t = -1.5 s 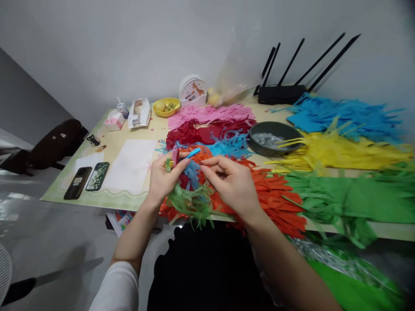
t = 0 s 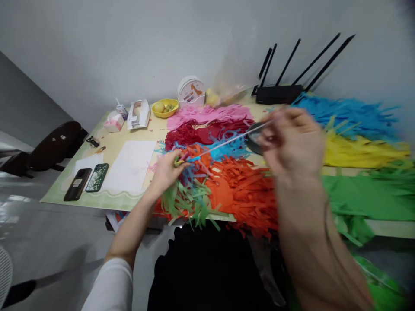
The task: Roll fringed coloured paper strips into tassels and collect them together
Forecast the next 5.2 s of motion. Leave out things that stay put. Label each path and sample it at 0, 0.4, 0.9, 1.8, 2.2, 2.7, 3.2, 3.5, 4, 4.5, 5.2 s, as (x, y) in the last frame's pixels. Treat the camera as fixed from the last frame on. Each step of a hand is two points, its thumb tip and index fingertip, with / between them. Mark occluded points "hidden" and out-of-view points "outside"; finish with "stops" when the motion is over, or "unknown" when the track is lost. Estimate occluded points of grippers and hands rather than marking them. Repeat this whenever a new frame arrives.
bunch of multicoloured paper tassels: (187, 187) (184, 186) (183, 194) (187, 192) (187, 191) (190, 192) (190, 189) (188, 186) (184, 193) (186, 190) (188, 191)
thin white ribbon with needle: (233, 139) hidden hidden hidden hidden hidden (221, 153) (271, 140) hidden hidden hidden
left hand: (188, 164)/(184, 163) (184, 161)/(182, 163) (200, 180)/(197, 182) (188, 167)/(187, 163) (187, 167)/(188, 165) (190, 172)/(194, 171) (194, 173)/(191, 172) (182, 158)/(185, 158) (195, 169)/(195, 176) (187, 165)/(190, 162) (190, 170)/(192, 165)
right hand: (270, 116)/(277, 120) (221, 146)/(220, 142) (190, 166)/(190, 167) (200, 173)/(198, 175) (198, 172)/(198, 176) (196, 169)/(198, 160) (235, 139)/(239, 142) (341, 108)/(341, 115) (195, 162)/(196, 164) (201, 172)/(199, 176) (197, 172)/(200, 166)

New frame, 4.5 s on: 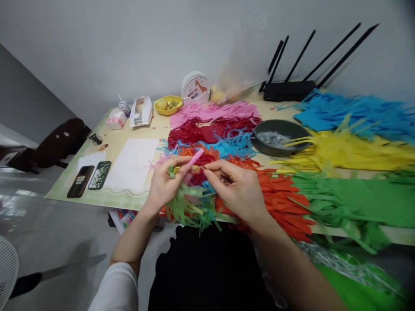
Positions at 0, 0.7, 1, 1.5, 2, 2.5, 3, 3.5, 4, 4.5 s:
thin white ribbon with needle: hidden hidden hidden (260, 147) hidden hidden hidden (220, 158) hidden hidden
left hand: (191, 165)/(194, 161) (194, 169)/(196, 164) (200, 175)/(202, 172) (186, 161)/(190, 160) (195, 167)/(198, 171) (188, 165)/(191, 163) (195, 173)/(197, 171) (198, 174)/(194, 170) (191, 172)/(200, 158) (193, 168)/(194, 168)
right hand: (206, 172)/(203, 176) (201, 172)/(204, 166) (202, 168)/(203, 159) (292, 121)/(297, 129) (200, 160)/(197, 161) (205, 175)/(201, 179) (200, 172)/(205, 173) (231, 145)/(236, 147) (195, 165)/(190, 165) (205, 161)/(199, 164)

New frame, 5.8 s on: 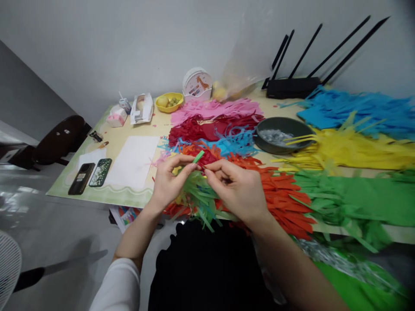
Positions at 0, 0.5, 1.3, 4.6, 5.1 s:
bunch of multicoloured paper tassels: (197, 190) (196, 191) (195, 193) outside (156, 295)
thin white ribbon with needle: hidden hidden hidden (182, 249) outside
left hand: (197, 165)/(198, 162) (196, 166)/(197, 165) (194, 164)/(197, 163) outside/(189, 308) (132, 245)/(128, 247)
right hand: (207, 172)/(205, 177) (203, 169)/(206, 174) (199, 166)/(197, 147) unknown

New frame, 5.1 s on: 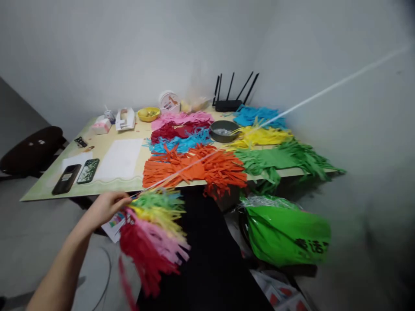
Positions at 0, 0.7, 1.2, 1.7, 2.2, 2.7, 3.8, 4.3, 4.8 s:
bunch of multicoloured paper tassels: (153, 235) (150, 215) (172, 203) (182, 200) (184, 203) (183, 197) (140, 226) (151, 241) (132, 232)
thin white ribbon with needle: (266, 122) (190, 196) (179, 203) (162, 212) (163, 213) (169, 210) (221, 218) (258, 251) (212, 210)
left hand: (132, 200)/(128, 208) (145, 200)/(143, 209) (170, 204)/(172, 208) (154, 209)/(154, 220) (159, 213)/(157, 224) (170, 208)/(172, 223) (144, 217)/(145, 222) (168, 254)/(177, 241) (137, 221)/(135, 222)

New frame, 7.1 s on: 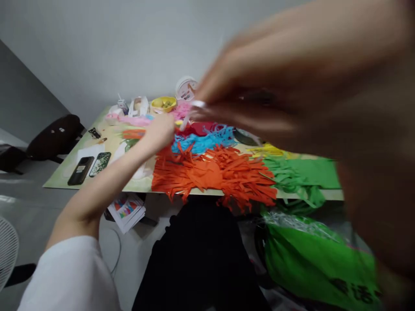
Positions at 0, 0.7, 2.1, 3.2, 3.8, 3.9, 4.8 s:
bunch of multicoloured paper tassels: hidden (171, 132) (156, 140) stops
thin white ribbon with needle: hidden (195, 136) hidden (169, 130) stops
white cardboard packaging envelope: (127, 210) (127, 210) (127, 210) (169, 182) (211, 198) (211, 200) (204, 206)

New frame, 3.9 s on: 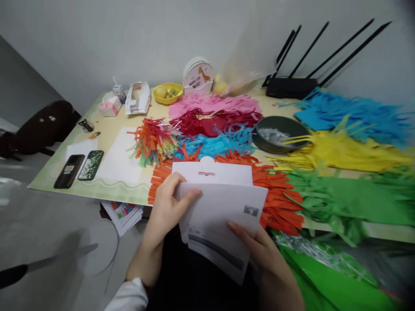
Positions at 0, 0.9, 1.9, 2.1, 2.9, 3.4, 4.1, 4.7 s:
white cardboard packaging envelope: (217, 216) (210, 222) (203, 195) (214, 184) (210, 209) (209, 215) (212, 228) (211, 235)
left hand: (196, 188)/(183, 192) (186, 182)/(185, 186) (172, 173)/(170, 188) (182, 179)/(178, 194) (192, 190)/(187, 182) (185, 186)/(179, 188) (186, 190)/(180, 190) (186, 191)/(185, 191)
right hand: (228, 221)/(221, 217) (249, 196)/(234, 204) (235, 190)/(233, 204) (243, 185)/(245, 203) (241, 190)/(254, 187) (248, 195)/(250, 200) (245, 200)/(250, 195) (243, 206)/(240, 194)

